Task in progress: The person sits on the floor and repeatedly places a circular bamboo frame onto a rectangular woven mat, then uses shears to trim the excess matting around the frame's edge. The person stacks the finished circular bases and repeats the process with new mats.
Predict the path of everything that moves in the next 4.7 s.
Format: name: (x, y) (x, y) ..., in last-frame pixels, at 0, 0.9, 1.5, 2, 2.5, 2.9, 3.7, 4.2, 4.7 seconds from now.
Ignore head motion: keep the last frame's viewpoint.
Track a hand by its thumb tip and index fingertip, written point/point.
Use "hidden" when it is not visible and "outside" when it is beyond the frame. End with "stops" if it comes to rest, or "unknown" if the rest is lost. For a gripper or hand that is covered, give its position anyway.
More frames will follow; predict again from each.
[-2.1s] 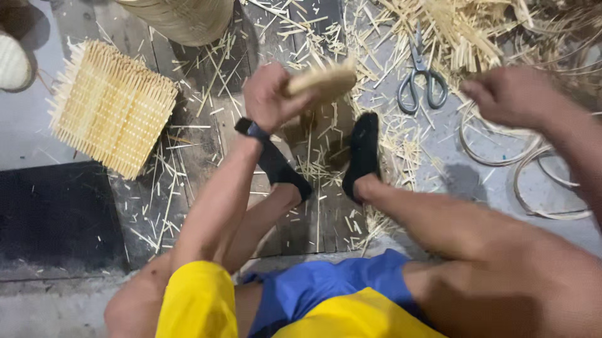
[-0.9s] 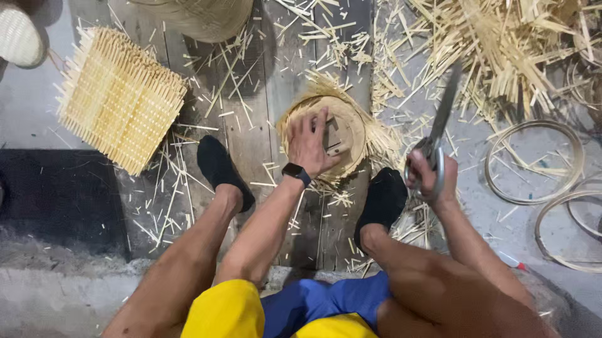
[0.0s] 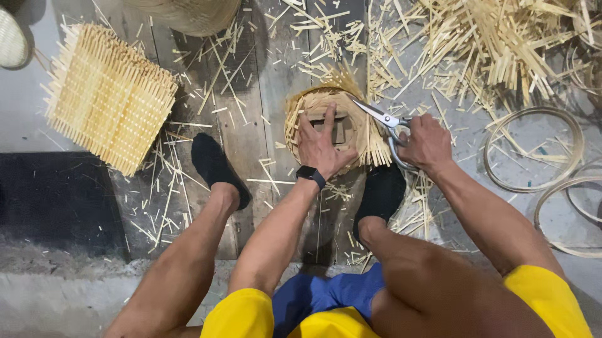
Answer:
large metal shears: (388, 123) (398, 112) (384, 108) (378, 106) (377, 110) (373, 105) (384, 106) (375, 104) (376, 104)
round wooden mold with handle block: (328, 127) (336, 135) (336, 136) (338, 137) (328, 140) stops
round woven bamboo base: (330, 124) (336, 135) (333, 133) (336, 135) (328, 138) (329, 135) (332, 135) (329, 134) (332, 138)
left hand: (356, 147)/(332, 100) (342, 168)/(352, 116) (361, 146)/(333, 115) (352, 164)/(347, 122) (342, 165)/(347, 132) (352, 146)/(323, 108) (341, 164)/(355, 121) (359, 137)/(328, 112) (353, 159)/(345, 122)
right hand: (397, 135)/(413, 126) (413, 120)/(425, 113) (391, 124)/(413, 107) (393, 118)/(408, 105) (396, 116)/(404, 102) (380, 125)/(401, 99) (393, 118)/(414, 106) (385, 120)/(407, 101) (391, 112)/(405, 100)

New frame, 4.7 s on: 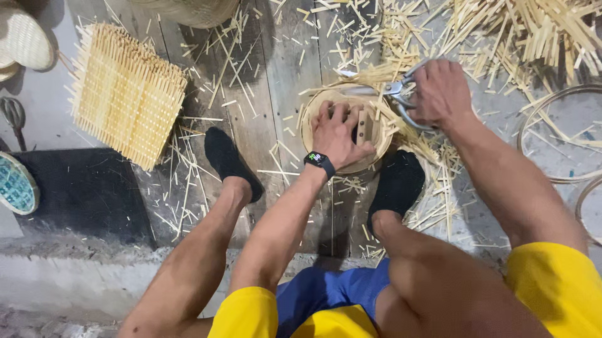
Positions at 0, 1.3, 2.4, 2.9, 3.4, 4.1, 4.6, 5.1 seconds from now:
large metal shears: (395, 89) (470, 154) (461, 57) stops
round wooden mold with handle block: (345, 129) (336, 116) (354, 128) (354, 128) (354, 125) (339, 123) (354, 107) (453, 102)
round woven bamboo base: (345, 128) (336, 116) (355, 127) (353, 128) (354, 125) (338, 123) (347, 96) (318, 120)
left hand: (368, 150)/(360, 110) (354, 113)/(326, 91) (358, 85)/(353, 79) (315, 124)/(312, 121) (311, 140)/(321, 136) (307, 141)/(308, 135) (320, 118)/(320, 99) (278, 89)/(282, 104)
right hand: (413, 97)/(429, 83) (470, 167)/(475, 163) (388, 108)/(392, 112) (450, 105)/(450, 110) (401, 131)/(397, 136) (383, 128)/(397, 112) (365, 116)/(346, 114) (441, 119)/(497, 89)

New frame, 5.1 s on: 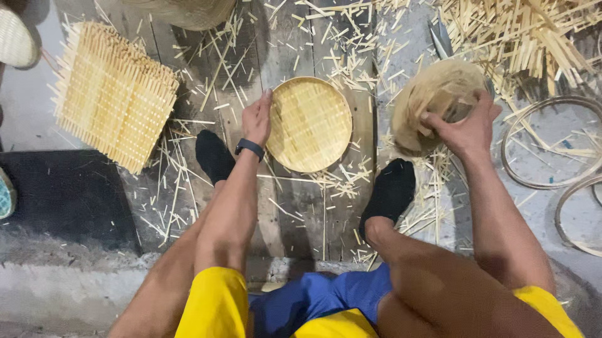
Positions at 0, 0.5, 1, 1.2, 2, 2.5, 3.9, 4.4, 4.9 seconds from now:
round wooden mold with handle block: (437, 106) (446, 116) (445, 115) (444, 116) (381, 110) (319, 110) (319, 110) (319, 110) hidden
round woven bamboo base: (309, 124) (313, 88) outside outside outside stops
rectangular woven bamboo mat: (115, 96) (115, 96) (115, 96) (115, 96) (115, 96) (115, 96) (135, 99) (101, 104) (326, 111)
left hand: (269, 92)/(272, 108) (329, 143)/(333, 120) outside outside (289, 85)/(272, 60) (210, 106)/(189, 89) (191, 141)/(169, 116) (105, 123)/(119, 120) (304, 153)/(293, 131)
right hand: (427, 123)/(477, 94) (426, 124)/(479, 92) (425, 126)/(478, 91) (424, 126)/(476, 93) (416, 112)/(405, 86) (361, 142)/(357, 150) (369, 148)/(367, 148) (373, 139)/(368, 141) (361, 117)/(363, 107)

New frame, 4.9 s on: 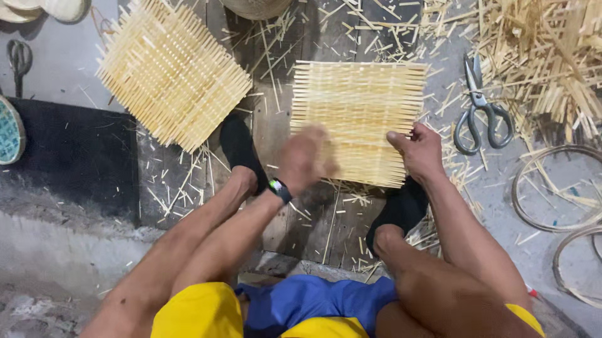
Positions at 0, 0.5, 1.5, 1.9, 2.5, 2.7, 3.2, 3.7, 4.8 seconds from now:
thin bamboo ring frame: hidden hidden outside (463, 155) (392, 158) (385, 155) (352, 135) (354, 127) (355, 135)
left hand: (326, 159)/(319, 136) (300, 125)/(296, 119) (294, 107)/(291, 93) (372, 110)/(391, 123) (316, 118)/(330, 138) (306, 113)/(320, 134) (303, 122)/(300, 119) (305, 122)/(301, 120) (310, 132)/(305, 129)
right hand: (388, 135)/(391, 125) (385, 133)/(397, 125) outside (551, 169)/(511, 173) (484, 152)/(452, 158) (453, 168)/(446, 148) (401, 130)/(408, 122) stops

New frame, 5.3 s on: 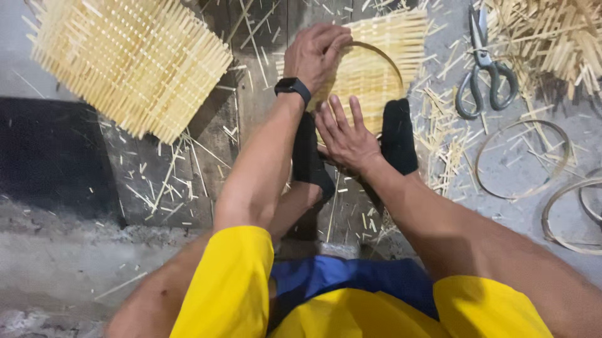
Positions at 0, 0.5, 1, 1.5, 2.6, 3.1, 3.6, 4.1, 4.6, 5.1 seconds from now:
large metal shears: (483, 62) (483, 62) (483, 62) (483, 62) (483, 62) (483, 62) (483, 62) (483, 62) (462, 75) (452, 122)
round wooden mold with handle block: hidden hidden hidden hidden hidden hidden hidden (361, 101) (335, 109) (347, 105)
rectangular woven bamboo mat: (357, 80) (355, 79) (344, 92) (343, 95) (339, 107) (339, 105) (346, 91) (348, 98) (331, 103) (345, 99)
thin bamboo ring frame: (356, 92) (350, 92) (345, 93) (344, 95) (342, 103) (342, 100) (346, 91) hidden hidden hidden
left hand: (344, 41)/(344, 34) (340, 38)/(337, 34) (339, 29)/(330, 42) (339, 33)/(323, 48) (292, 78)/(295, 98) (290, 96)/(291, 104) (312, 80)/(304, 74) (359, 147)/(372, 133) (356, 122)/(320, 79) (359, 126)/(366, 76)
right hand: (319, 147)/(317, 112) (318, 149)/(315, 116) (356, 38)/(355, 40) (371, 35)/(368, 61) (296, 59)/(318, 55) (285, 83)/(299, 69) (338, 75)/(342, 54) (438, 110)/(446, 100) (446, 109)/(467, 95) (428, 134)/(444, 139)

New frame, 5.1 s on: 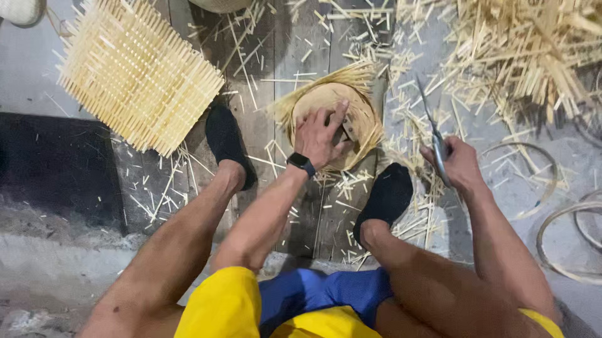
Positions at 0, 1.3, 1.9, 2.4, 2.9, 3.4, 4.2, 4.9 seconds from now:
large metal shears: (436, 141) (399, 109) (405, 110) (401, 105) (406, 99) (399, 110) (396, 108) (383, 107)
round wooden mold with handle block: (333, 124) (350, 126) (348, 130) (349, 126) (347, 128) (346, 134) (340, 133) (345, 135)
rectangular woven bamboo mat: (330, 118) (347, 124) (345, 128) (344, 124) (346, 126) (343, 133) (339, 131) (344, 134)
left hand: (348, 144)/(348, 97) (363, 150)/(338, 94) (341, 164)/(357, 106) (361, 140)/(325, 95) (347, 149)/(342, 98) (333, 153)/(346, 108) (354, 150)/(311, 111) (346, 165)/(343, 106)
right hand: (423, 152)/(441, 157) (414, 128)/(434, 116) (426, 122)/(436, 111) (414, 118)/(432, 106) (418, 121)/(447, 104) (425, 120)/(432, 115) (399, 123)/(432, 106) (397, 122)/(424, 120)

